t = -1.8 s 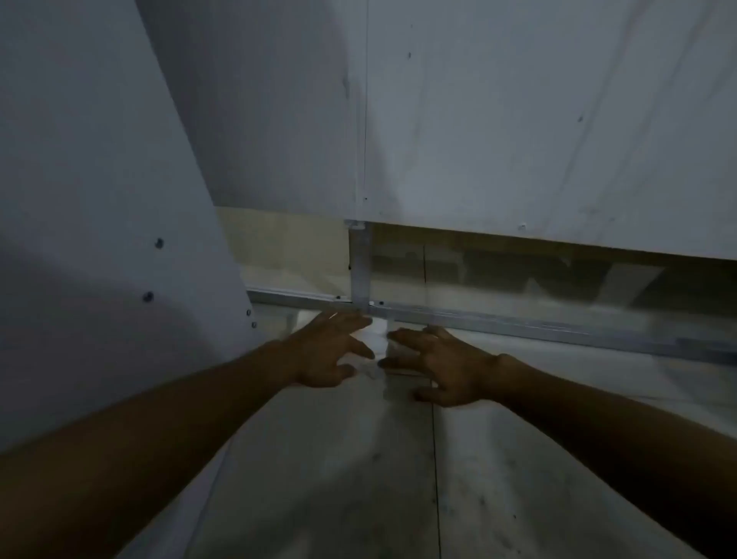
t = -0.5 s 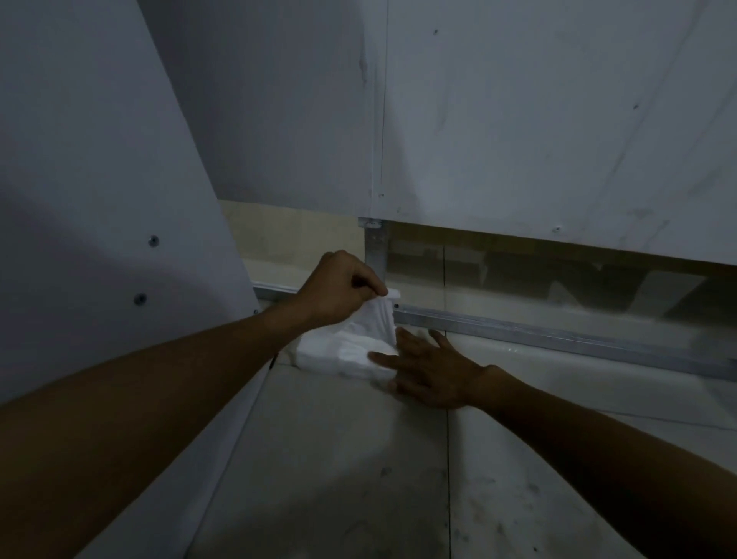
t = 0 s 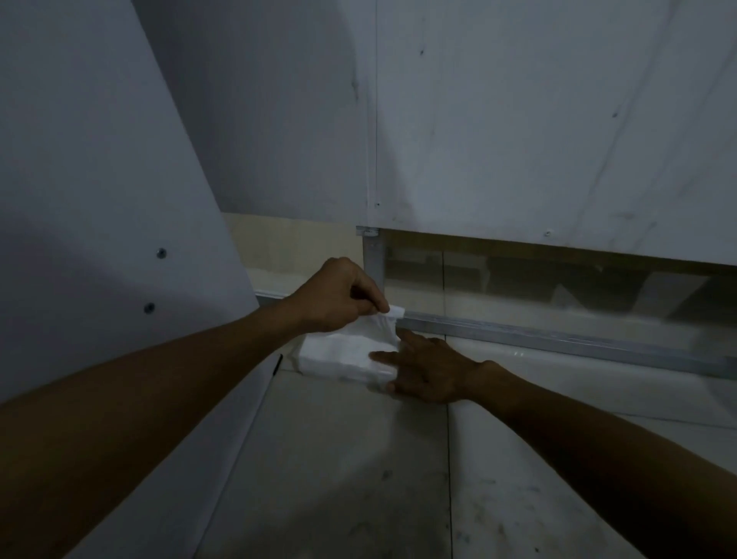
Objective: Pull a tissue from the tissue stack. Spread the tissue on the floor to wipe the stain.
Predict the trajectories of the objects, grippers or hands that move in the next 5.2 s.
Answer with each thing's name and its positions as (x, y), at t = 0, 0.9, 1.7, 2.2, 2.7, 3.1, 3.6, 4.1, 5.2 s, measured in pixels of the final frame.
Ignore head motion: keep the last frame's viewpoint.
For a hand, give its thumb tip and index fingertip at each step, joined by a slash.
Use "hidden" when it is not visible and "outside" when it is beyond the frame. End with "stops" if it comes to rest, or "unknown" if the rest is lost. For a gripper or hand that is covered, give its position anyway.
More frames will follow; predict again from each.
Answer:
white tissue sheet: (363, 327) (373, 315) (430, 371) (467, 409) (621, 444) (668, 490) (616, 474) (653, 504) outside
left hand: (374, 305)/(384, 304) (367, 259)/(383, 254) (414, 306)/(420, 299) (445, 340)/(451, 337) (577, 374)/(575, 354) (594, 432)/(604, 421) (555, 411)/(564, 414) (601, 556)/(616, 544) outside
right hand: (387, 385)/(374, 350) (416, 370)/(416, 338) (489, 368)/(485, 360) (569, 380)/(564, 389) outside outside (716, 442)/(701, 434) outside outside

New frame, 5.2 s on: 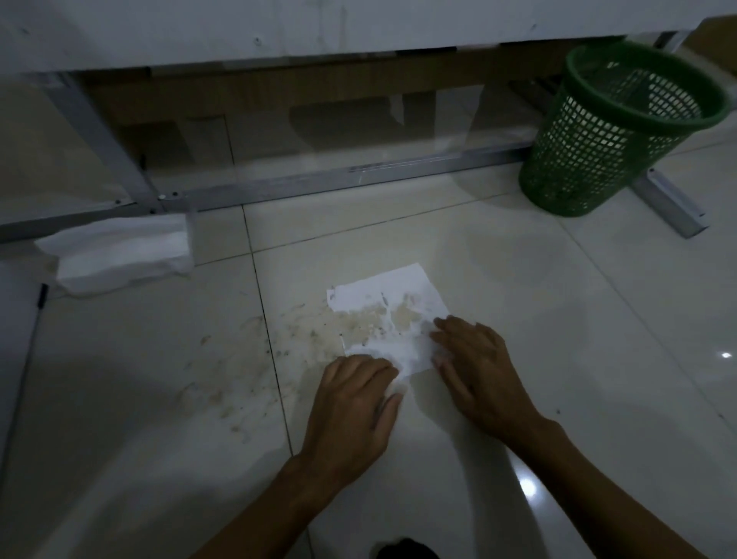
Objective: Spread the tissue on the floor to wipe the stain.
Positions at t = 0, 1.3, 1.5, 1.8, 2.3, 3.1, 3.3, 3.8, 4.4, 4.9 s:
white tissue sheet: (387, 319) (378, 321) (387, 321) (397, 325) (397, 337) (396, 338) (392, 338) (382, 336) (378, 337) (376, 342)
left hand: (400, 393)/(397, 368) (375, 323)/(366, 282) (386, 322)/(380, 281) (394, 328)/(391, 290) (413, 293)/(429, 265) (398, 310)/(419, 284) (396, 304)/(416, 282) (358, 329)/(378, 299) (364, 324)/(384, 291) (374, 330)/(396, 300)
right hand: (440, 358)/(434, 333) (388, 326)/(382, 292) (399, 319)/(394, 285) (415, 345)/(414, 308) (425, 379)/(446, 332) (419, 384)/(436, 341) (423, 382)/(437, 337) (393, 406)/(394, 363) (396, 386)/(405, 340) (392, 380)/(403, 331)

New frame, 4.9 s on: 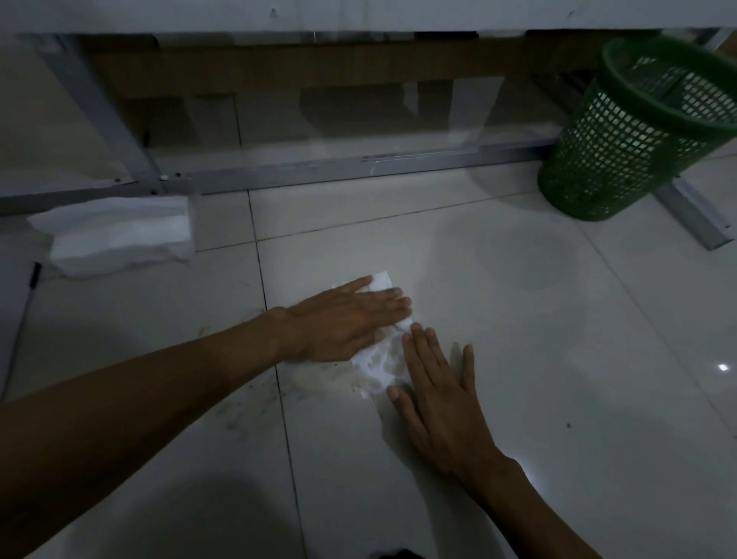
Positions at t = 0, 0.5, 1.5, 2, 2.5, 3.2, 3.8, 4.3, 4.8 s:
white tissue sheet: (382, 343) (377, 344) (383, 345) (374, 347) (370, 360) (376, 356) (379, 361) (372, 372) (377, 398)
left hand: (380, 330)/(406, 300) (381, 330)/(400, 301) (368, 323)/(388, 292) (357, 346)/(378, 310) (355, 370)/(376, 332) (344, 367)/(364, 330) (336, 373)/(360, 348) (333, 391)/(367, 366) (356, 438)/(378, 401)
right hand: (398, 384)/(411, 333) (396, 375)/(403, 327) (391, 402)/(409, 355) (367, 412)/(385, 357) (366, 418)/(382, 360) (371, 438)/(380, 379) (414, 376)/(406, 354) (404, 390)/(378, 351) (411, 416)/(378, 383)

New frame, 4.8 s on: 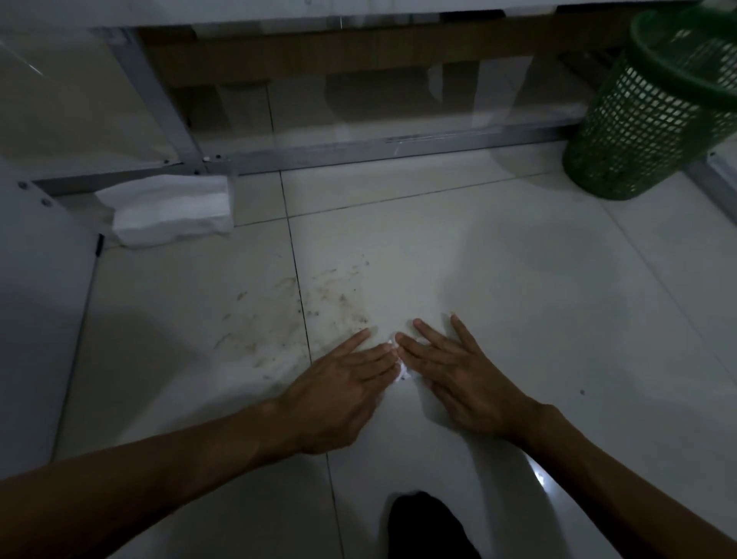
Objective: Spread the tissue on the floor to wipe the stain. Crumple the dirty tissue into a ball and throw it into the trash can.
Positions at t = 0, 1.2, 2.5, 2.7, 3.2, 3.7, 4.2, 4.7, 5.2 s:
white tissue sheet: (398, 358) (398, 354) (433, 271) (438, 261) (515, 209) outside hidden hidden hidden
left hand: (379, 392)/(399, 361) (401, 354)/(406, 343) (425, 273)/(425, 270) (433, 258)/(434, 258) (512, 222)/(517, 205) (610, 112)/(622, 80) (480, 133)/(479, 136) (197, 127)/(201, 136) (161, 198)/(158, 163)
right hand: (430, 376)/(400, 345) (412, 371)/(396, 362) (443, 271)/(447, 262) (452, 256)/(443, 253) (522, 216)/(518, 205) outside (626, 88)/(629, 71) (342, 88)/(350, 101) (224, 159)/(229, 164)

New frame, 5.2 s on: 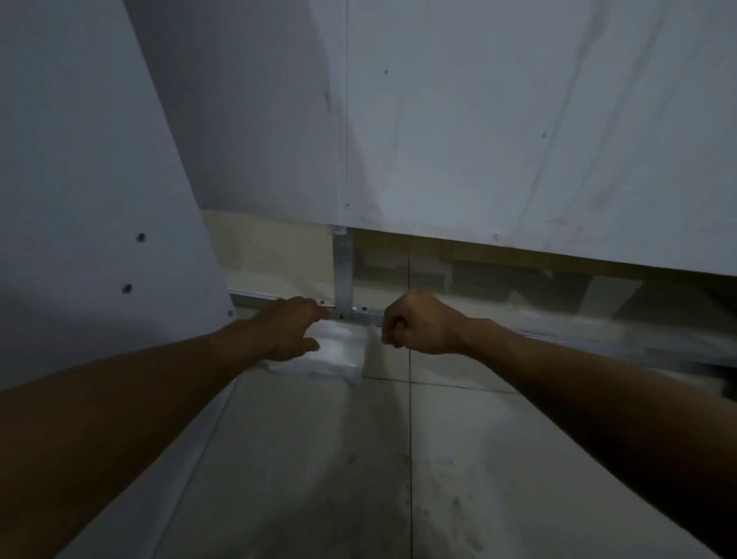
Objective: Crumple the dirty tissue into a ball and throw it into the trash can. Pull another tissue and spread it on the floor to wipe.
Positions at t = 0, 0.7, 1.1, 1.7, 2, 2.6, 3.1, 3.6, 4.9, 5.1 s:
white tissue sheet: hidden (339, 335) (333, 328) (331, 308) (349, 282) (353, 284) (398, 316) (449, 378) (505, 457) (486, 491)
left hand: (318, 344)/(324, 312) (351, 323)/(349, 323) (346, 313)/(345, 313) (350, 281)/(349, 280) (358, 242)/(359, 245) (364, 243)/(365, 246) (376, 283)/(383, 262) (409, 357)/(411, 351) (452, 472)/(474, 462) (433, 532)/(456, 523)
right hand: (387, 333)/(389, 338) (345, 349)/(352, 327) (345, 362)/(358, 334) (345, 361)/(355, 337) (344, 361)/(353, 332) (388, 306)/(394, 299) (449, 307)/(446, 304) (500, 358)/(496, 353) (560, 476)/(551, 460) (549, 538)/(537, 525)

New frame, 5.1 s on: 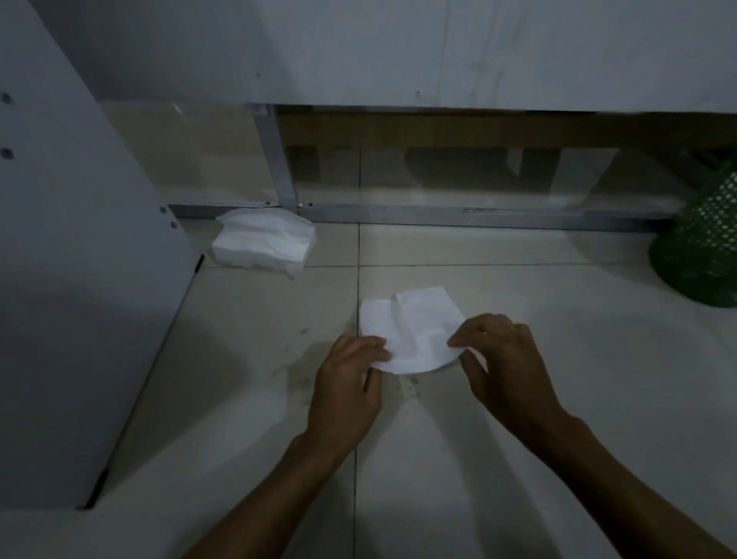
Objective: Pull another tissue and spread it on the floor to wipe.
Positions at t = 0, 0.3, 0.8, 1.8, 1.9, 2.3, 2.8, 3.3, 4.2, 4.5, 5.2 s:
white tissue sheet: (412, 331) (411, 352) (411, 365) (401, 357) (396, 360) (407, 365) (410, 362) (409, 364) (385, 360) (381, 364) (385, 359)
left hand: (367, 368)/(386, 358) (372, 394)/(383, 382) (376, 422)/(382, 405) (401, 393)/(387, 355) (403, 396)/(381, 353) (407, 390)/(383, 344) (477, 454)/(475, 401) (490, 461)/(463, 405) (438, 444)/(401, 392) (435, 442)/(398, 388) (411, 416)/(388, 372)
right hand: (466, 360)/(455, 350) (466, 395)/(456, 390) (451, 418)/(447, 409) (405, 364)/(396, 340) (404, 373)/(397, 335) (405, 337)/(389, 318) (449, 322)/(442, 309) (448, 326)/(452, 327) (403, 319)/(393, 313) (399, 378)/(382, 341) (412, 400)/(397, 359)

